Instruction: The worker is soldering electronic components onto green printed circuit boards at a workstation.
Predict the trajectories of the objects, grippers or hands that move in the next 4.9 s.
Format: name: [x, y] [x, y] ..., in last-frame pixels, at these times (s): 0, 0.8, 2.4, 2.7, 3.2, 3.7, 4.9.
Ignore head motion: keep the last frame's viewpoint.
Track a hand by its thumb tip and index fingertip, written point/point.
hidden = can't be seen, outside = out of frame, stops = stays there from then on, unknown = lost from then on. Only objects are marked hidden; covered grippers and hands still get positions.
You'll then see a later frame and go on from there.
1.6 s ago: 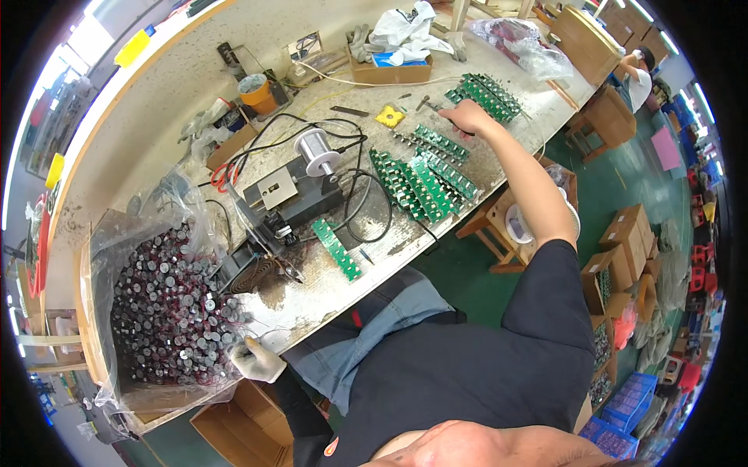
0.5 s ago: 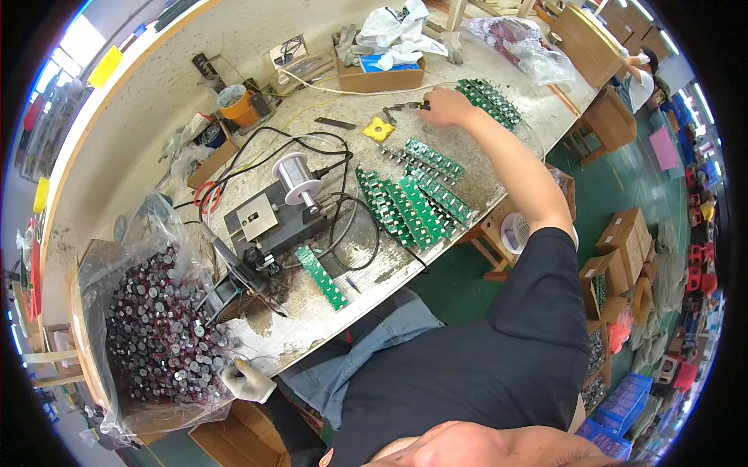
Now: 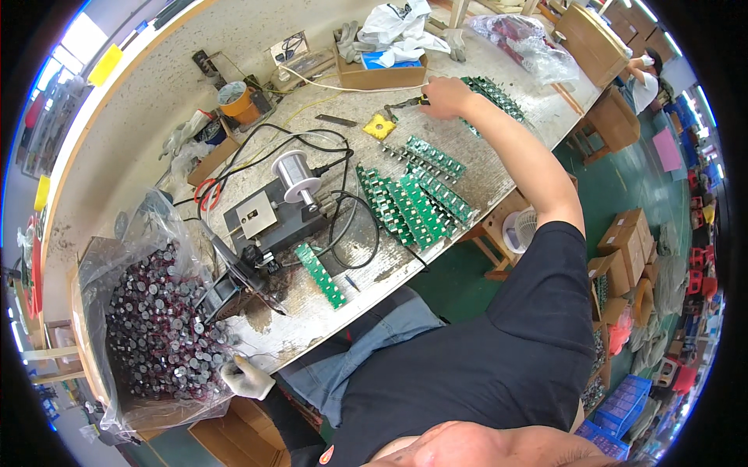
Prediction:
black and yellow needle-nose pliers: [417, 102] [351, 73] [227, 103] [381, 76] [421, 110] [402, 109] [376, 295]
metal soldering iron sleeve: [390, 112] [390, 112] [390, 112] [390, 112] [390, 112] [388, 116] [330, 322]
left hand: [233, 356]/[231, 363] [241, 359]/[241, 367] [247, 363]/[245, 369] [239, 363]/[238, 370] [234, 358]/[231, 363] [235, 359]/[231, 364] [239, 353]/[237, 360]
right hand: [424, 109]/[432, 98] [345, 85]/[357, 76] [235, 108]/[247, 96] [378, 90]/[392, 82] [422, 118]/[438, 116] [418, 113]/[419, 109] [384, 310]/[390, 288]

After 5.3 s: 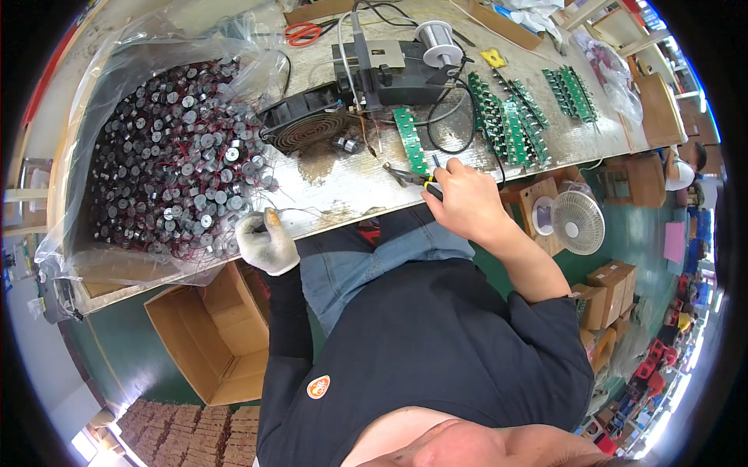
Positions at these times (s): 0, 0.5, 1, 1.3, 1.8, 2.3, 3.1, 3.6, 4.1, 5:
black and yellow needle-nose pliers: [423, 183] [455, 184] [470, 179] [471, 172] [416, 159] [419, 163] [423, 159] [417, 152] stops
bluish soldering iron tip: [436, 161] [436, 161] [436, 161] [436, 157] [378, 152] [379, 156] [384, 158] [385, 158] [386, 157] [391, 157]
right hand: [429, 195]/[445, 183] [458, 197]/[469, 178] [472, 189]/[488, 179] [471, 184]/[485, 175] [420, 169]/[429, 155] [423, 173]/[436, 162] [431, 170]/[443, 158] [425, 165]/[436, 149] [427, 161]/[435, 144] [433, 161]/[442, 147]

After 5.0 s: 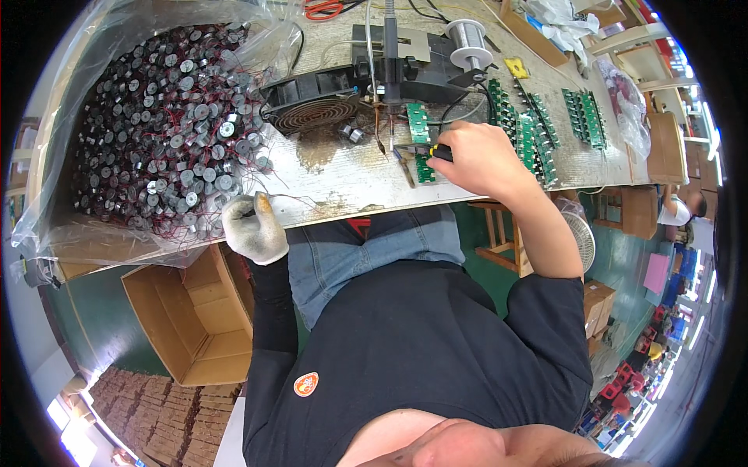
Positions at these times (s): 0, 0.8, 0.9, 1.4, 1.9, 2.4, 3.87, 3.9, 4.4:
black and yellow needle-nose pliers: [430, 151] [449, 177] [447, 179] [426, 179] [418, 176] [462, 185] [432, 185] [432, 184] [427, 178]
metal soldering iron sleeve: [407, 173] [407, 173] [407, 173] [392, 181] [385, 167] [438, 160] [400, 166] [399, 166] [397, 156]
bluish soldering iron tip: [397, 154] [401, 160] [401, 160] [382, 159] [375, 145] [431, 138] [395, 184] [394, 185] [394, 173]
left hand: [260, 194]/[250, 202] [261, 194]/[249, 204] [262, 195]/[250, 203] [274, 198]/[261, 203] [270, 194]/[258, 199] [264, 191]/[254, 199] [302, 195]/[291, 212] stops
right hand: [440, 164]/[451, 151] [455, 191]/[475, 182] [453, 192]/[472, 183] [432, 194]/[449, 180] [420, 190]/[431, 173] [457, 198]/[470, 181] [431, 198]/[437, 180] [430, 197]/[437, 180] [424, 188]/[432, 172]

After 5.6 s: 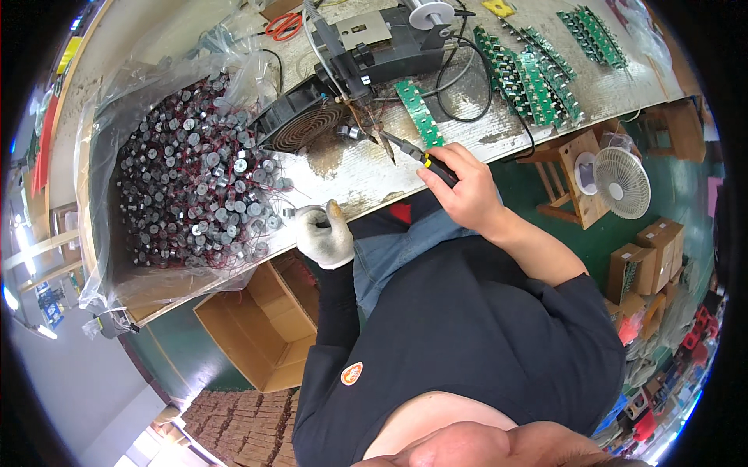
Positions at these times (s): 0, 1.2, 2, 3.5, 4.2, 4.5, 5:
black and yellow needle-nose pliers: [425, 161] [430, 147] [433, 147] [431, 118] [430, 120] stops
left hand: [332, 201]/[326, 216] [332, 201]/[327, 215] [341, 199]/[334, 215] [363, 127]/[365, 113] [354, 127]/[360, 108] [352, 123]/[365, 107] [366, 114]/[371, 102]
right hand: [424, 173]/[432, 155] [434, 163]/[438, 140] [434, 161]/[440, 140] [438, 133]/[438, 113] [439, 134]/[441, 112] [439, 134]/[442, 112] [436, 140]/[438, 120]

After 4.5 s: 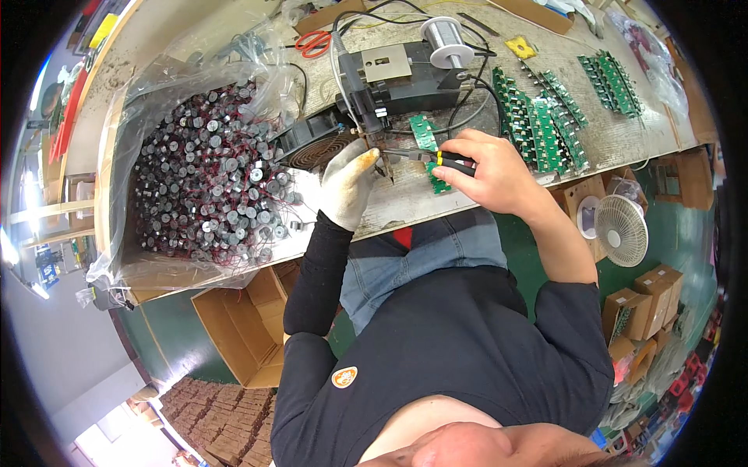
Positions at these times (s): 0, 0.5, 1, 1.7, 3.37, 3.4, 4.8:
black and yellow needle-nose pliers: [438, 159] [436, 162] [439, 162] [462, 184] [460, 198] [459, 199] [440, 223]
left hand: [365, 152]/[379, 137] [379, 144]/[385, 132] [381, 147]/[387, 135] [374, 149]/[390, 138] [384, 146]/[392, 136] stops
right hand: [444, 173]/[449, 151] [440, 178]/[445, 159] [443, 178]/[449, 156] [466, 200]/[469, 180] [463, 214]/[464, 195] [463, 215]/[464, 195] [444, 238]/[445, 220]

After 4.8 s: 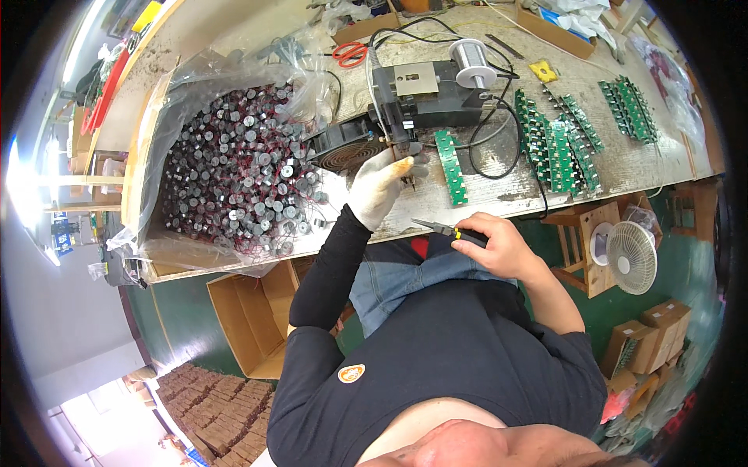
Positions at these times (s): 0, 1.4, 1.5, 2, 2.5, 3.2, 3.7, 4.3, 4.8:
black and yellow needle-nose pliers: [456, 233] [448, 247] [447, 248] [441, 255] [470, 257] [503, 29] [500, 41] stops
left hand: [408, 159]/[419, 148] [408, 151]/[417, 144] [420, 154]/[420, 146] [398, 153]/[409, 146] [347, 225]/[339, 207] [364, 214]/[353, 220] [394, 200]/[394, 197] [403, 178]/[410, 187] [404, 176]/[410, 188]
right hand: [458, 248]/[460, 231] [450, 261]/[452, 244] [449, 262]/[451, 245] [443, 269]/[445, 253] [473, 273]/[471, 254] [512, 34]/[525, 24] [526, 33]/[536, 29] [566, 155]/[567, 139] [545, 165]/[543, 150]

